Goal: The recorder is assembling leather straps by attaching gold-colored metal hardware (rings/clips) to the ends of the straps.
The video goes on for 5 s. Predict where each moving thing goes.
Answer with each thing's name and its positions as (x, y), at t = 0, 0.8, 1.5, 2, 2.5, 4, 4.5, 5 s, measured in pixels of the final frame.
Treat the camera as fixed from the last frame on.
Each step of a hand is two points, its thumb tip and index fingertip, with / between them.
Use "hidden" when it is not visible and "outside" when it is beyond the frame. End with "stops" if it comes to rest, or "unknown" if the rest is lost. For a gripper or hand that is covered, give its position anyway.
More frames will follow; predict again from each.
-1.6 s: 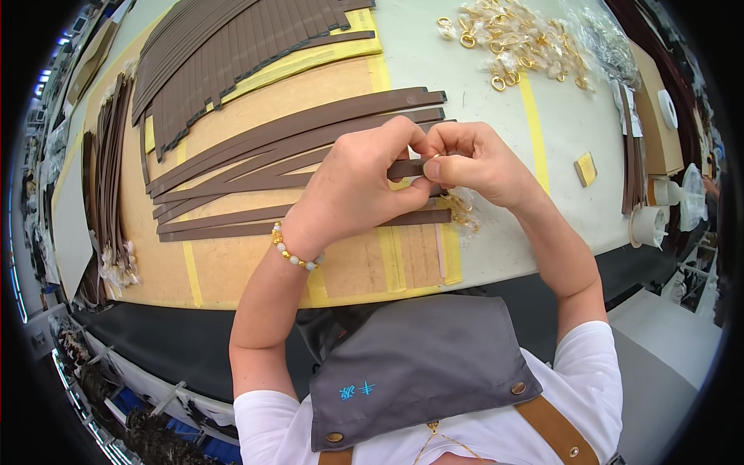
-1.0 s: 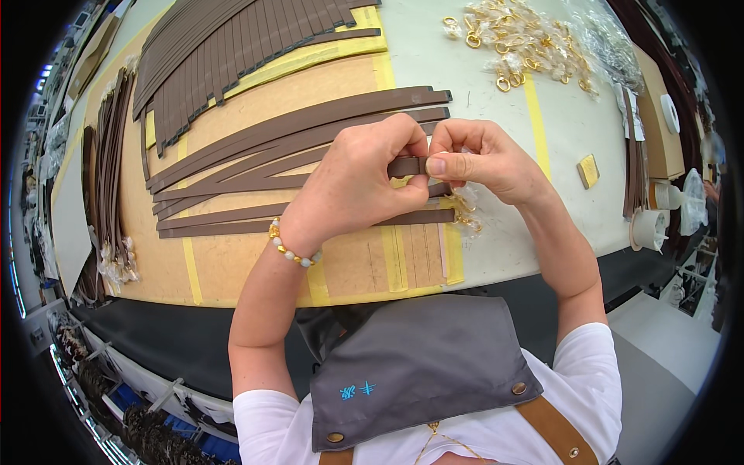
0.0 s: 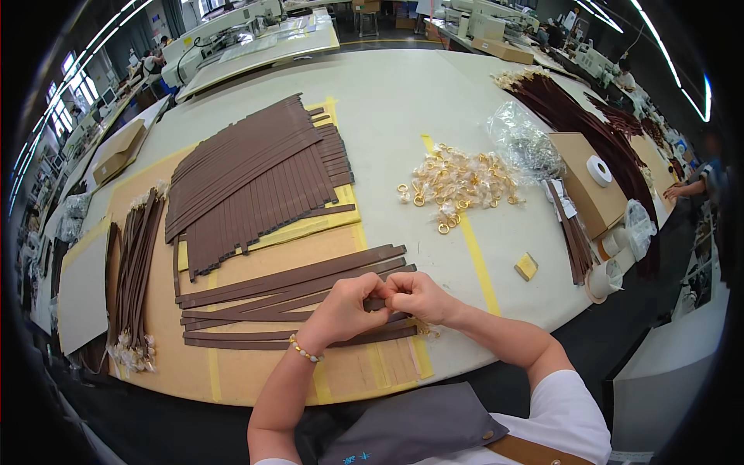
gold clasp in plastic wrap: (445, 223) (445, 223) (444, 211) (435, 253) (424, 229) (405, 264) (390, 273) (390, 283)
left hand: (391, 308)/(383, 295) (394, 304)/(393, 288) (381, 280)/(379, 268) (371, 278)/(376, 268) (378, 271)/(373, 260) (373, 283)/(370, 269) (380, 284)/(375, 270) (378, 291)/(377, 279)
right hand: (386, 299)/(393, 301) (395, 292)/(385, 298) (444, 221)/(451, 219) (436, 240)/(431, 233) (428, 234)/(426, 233) (404, 251)/(400, 256) (399, 263)/(391, 258) (404, 269)/(391, 265)

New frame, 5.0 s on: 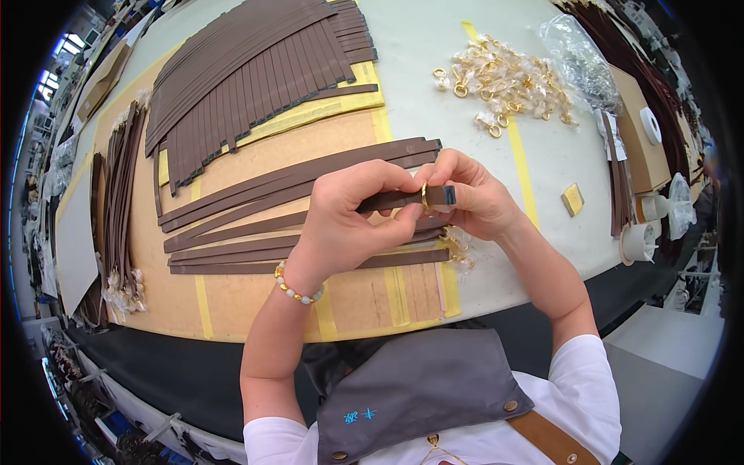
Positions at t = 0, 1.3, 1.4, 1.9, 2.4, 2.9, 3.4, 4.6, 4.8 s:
gold clasp in plastic wrap: (425, 198) (433, 195) (433, 195) (440, 198) (436, 197) (443, 198) (451, 200) (437, 209) (436, 209)
left hand: (409, 208)/(410, 191) (411, 212)/(405, 198) (411, 213)/(405, 199) (413, 217)/(410, 199) (409, 215)/(408, 199) (415, 228)/(420, 194) (406, 227)/(411, 194) (403, 225)/(400, 219) (401, 218)/(394, 222)
right hand: (450, 182)/(431, 173) (421, 201)/(434, 210) (420, 202)/(433, 211) (418, 205)/(427, 209) (416, 207)/(431, 216) (420, 215)/(444, 225) (449, 210)/(443, 221) (436, 218)/(441, 226) (434, 220)/(443, 227)

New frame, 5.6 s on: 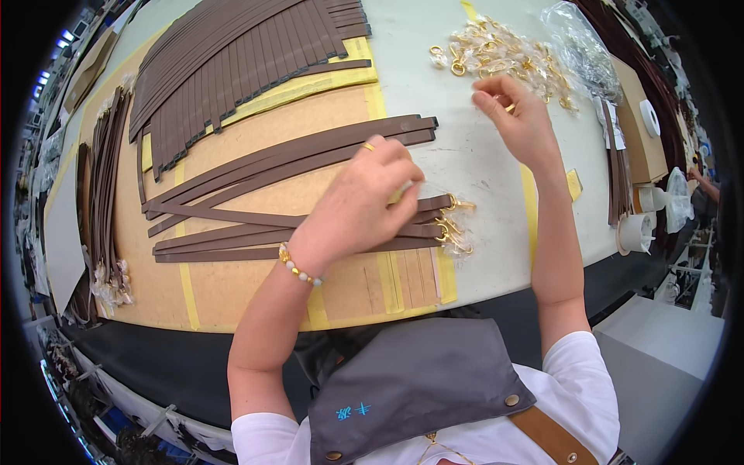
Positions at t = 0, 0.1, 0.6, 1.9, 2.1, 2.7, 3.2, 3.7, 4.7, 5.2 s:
brown leather strap: (286, 171) (286, 171) (284, 181) (290, 189) (290, 186) (289, 200) (287, 202) (288, 203) (293, 210) (287, 213)
gold clasp in plastic wrap: (489, 104) (489, 104) (462, 121) (427, 169) (429, 176) (430, 171) (431, 174) (431, 176) (433, 186) (460, 208)
gold clasp in plastic wrap: hidden hidden hidden (498, 96) (498, 96) (498, 96) (498, 96) (498, 96) (498, 96) (471, 112)
left hand: (408, 191)/(411, 183) (394, 162)/(398, 147) (385, 166)/(379, 159) (409, 182)/(409, 161) (408, 187)/(414, 170) (404, 192)/(400, 172) (405, 193)/(401, 176) (407, 193)/(404, 176) (419, 201)/(409, 208) (388, 151)/(386, 136)
right hand: (479, 108)/(480, 99) (484, 105)/(488, 90) (473, 122)/(472, 108) (451, 161)/(434, 150) (438, 172)/(425, 163) (420, 177)/(423, 185) (418, 182)/(426, 189) (416, 184)/(420, 190) (423, 193)/(425, 188) (473, 118)/(484, 118)

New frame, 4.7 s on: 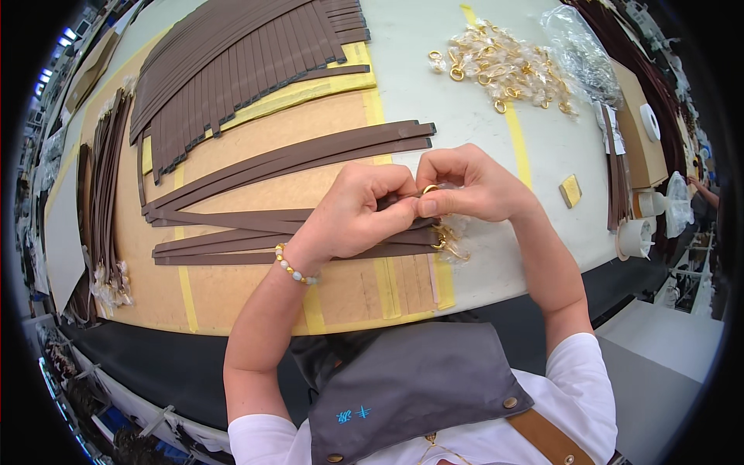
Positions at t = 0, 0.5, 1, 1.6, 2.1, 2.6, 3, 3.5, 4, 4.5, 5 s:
brown leather strap: (285, 167) (283, 175) (279, 186) (279, 189) (285, 202) (286, 198) (288, 205) stops
gold clasp in plastic wrap: (432, 192) (459, 214) (459, 214) (459, 214) (459, 214) hidden hidden hidden hidden hidden hidden
gold clasp in plastic wrap: (498, 100) (471, 116) (471, 118) (446, 142) (428, 163) (427, 181) (432, 176) (427, 176) (428, 180) (433, 182) (442, 177)
left hand: (417, 207)/(408, 213) (388, 155)/(385, 140) (381, 154)/(386, 137) (391, 165)/(392, 146) (406, 178)/(407, 156) (411, 193)/(412, 176) (411, 197)/(407, 178) (405, 199)/(397, 181) (404, 202)/(397, 184) (403, 202)/(413, 171) (399, 194)/(402, 175)
right hand: (422, 199)/(425, 194) (474, 122)/(485, 122) (469, 115)/(457, 104) (456, 135)/(442, 130) (447, 151)/(438, 149) (446, 174)/(426, 164) (419, 184)/(423, 188) (417, 185)/(430, 193) (416, 189)/(430, 194) (411, 190)/(419, 198) (422, 182)/(428, 192)

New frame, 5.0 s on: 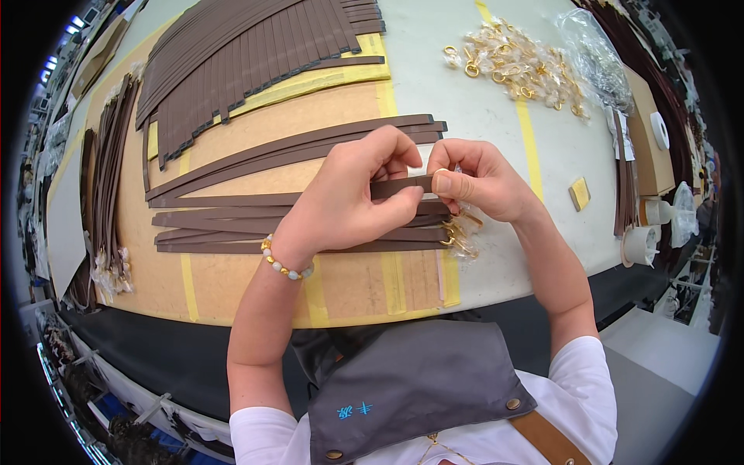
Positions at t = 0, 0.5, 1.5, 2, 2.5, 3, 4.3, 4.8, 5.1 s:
brown leather strap: (291, 199) (302, 208) (284, 208) stops
brown leather strap: (291, 157) (291, 157) (264, 187) (283, 189) (291, 186) (290, 182) (292, 196) (294, 199) (286, 206)
gold clasp in plastic wrap: (453, 174) (469, 211) (464, 212) (464, 212) (464, 212) (464, 212) hidden hidden hidden
gold clasp in plastic wrap: hidden hidden (475, 130) (460, 144) (440, 168) (438, 180) stops
left hand: (409, 190)/(412, 170) (443, 215)/(432, 210) (413, 164)/(409, 143) (409, 158)/(404, 135) (420, 181)/(417, 158) (413, 189)/(422, 175) (416, 195)/(412, 179) (408, 195)/(422, 167) (402, 190)/(412, 158)
right hand: (433, 178)/(438, 188) (474, 88)/(473, 72) (482, 133)/(484, 128) (467, 140)/(463, 140) (459, 156)/(442, 147) (445, 177)/(434, 168) (426, 183)/(435, 190) (420, 180)/(431, 186) (427, 181)/(434, 188)

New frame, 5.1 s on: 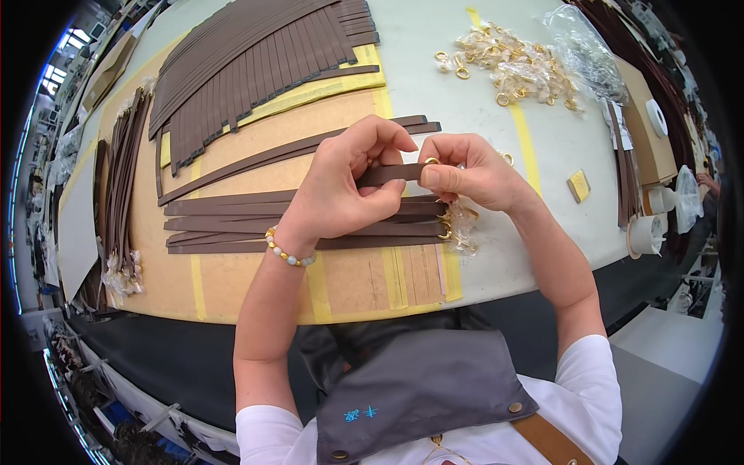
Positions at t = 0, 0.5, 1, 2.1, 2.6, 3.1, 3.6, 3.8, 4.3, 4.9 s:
brown leather strap: (291, 195) (310, 200) (292, 204) stops
brown leather strap: (293, 152) (293, 152) (289, 146) (280, 181) (299, 182) (295, 190) (295, 191) (296, 190) stops
gold clasp in plastic wrap: (432, 164) (467, 213) (467, 189) (467, 189) hidden hidden hidden hidden hidden hidden
gold clasp in plastic wrap: (506, 159) (490, 141) (476, 125) (427, 143) (440, 169) (432, 162) (436, 162) (437, 162) stops
left hand: (398, 181)/(406, 151) (416, 196)/(402, 204) (394, 126)/(383, 113) (405, 160)/(401, 137) (418, 181)/(422, 168) (413, 181)/(404, 164) (412, 181)/(404, 166) (411, 182)/(404, 166) (417, 184)/(414, 169) (412, 182)/(412, 168)
right hand: (421, 171)/(429, 180) (429, 198)/(439, 194) (477, 153)/(478, 143) (447, 134)/(435, 122) (435, 169)/(430, 167) (425, 167)/(432, 175) (423, 168)/(431, 176) (424, 171)/(433, 177) (422, 176)/(429, 181) (421, 175)/(422, 188)

